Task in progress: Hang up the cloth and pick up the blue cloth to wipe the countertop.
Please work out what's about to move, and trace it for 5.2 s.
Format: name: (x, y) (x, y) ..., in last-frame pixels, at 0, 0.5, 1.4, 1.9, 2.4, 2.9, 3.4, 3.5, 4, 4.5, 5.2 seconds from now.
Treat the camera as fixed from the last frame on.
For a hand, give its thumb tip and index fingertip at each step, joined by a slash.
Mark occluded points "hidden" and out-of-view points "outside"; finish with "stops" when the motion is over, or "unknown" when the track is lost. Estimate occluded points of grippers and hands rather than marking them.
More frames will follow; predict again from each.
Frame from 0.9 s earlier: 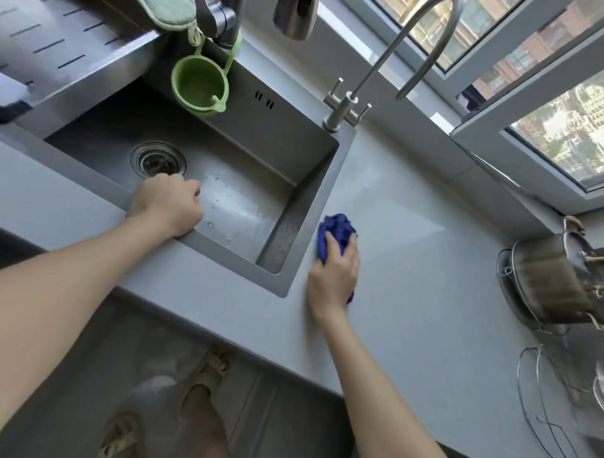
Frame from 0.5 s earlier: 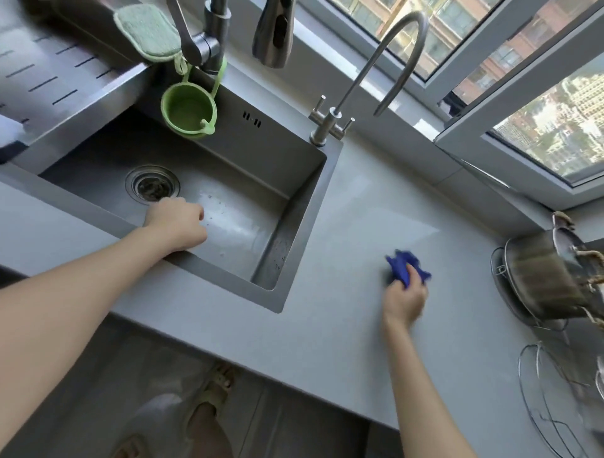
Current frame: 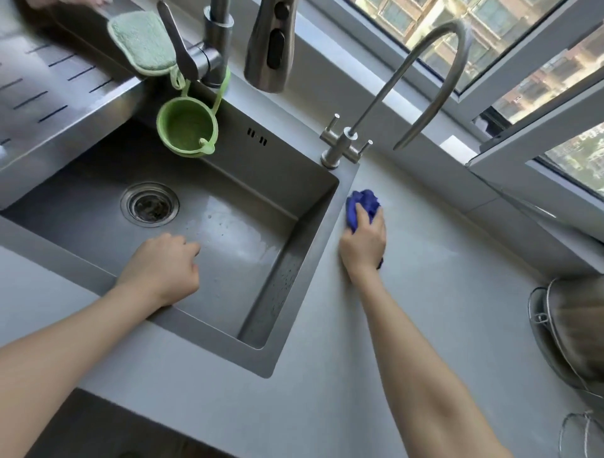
blue cloth: (363, 213) (388, 307) (362, 394) (324, 307) (396, 231) (351, 180) (339, 368) (419, 396) (286, 375) (480, 394) (380, 188)
left hand: (194, 262)/(192, 254) (190, 261)/(189, 253) (250, 263)/(256, 252) (316, 244)/(312, 235) (304, 193)/(303, 192) (251, 173)/(254, 172) (273, 187)/(280, 190) (282, 196)/(289, 198) (333, 233)/(339, 234) (345, 196)/(354, 199) (300, 153)/(303, 157)
right hand: (351, 233)/(356, 212) (420, 303)/(404, 300) (351, 406)/(359, 370) (315, 326)/(313, 297) (383, 233)/(393, 217) (339, 180)/(343, 167) (334, 401)/(321, 370) (407, 405)/(407, 374) (264, 402)/(271, 359) (463, 362)/(477, 371) (380, 198)/(363, 193)

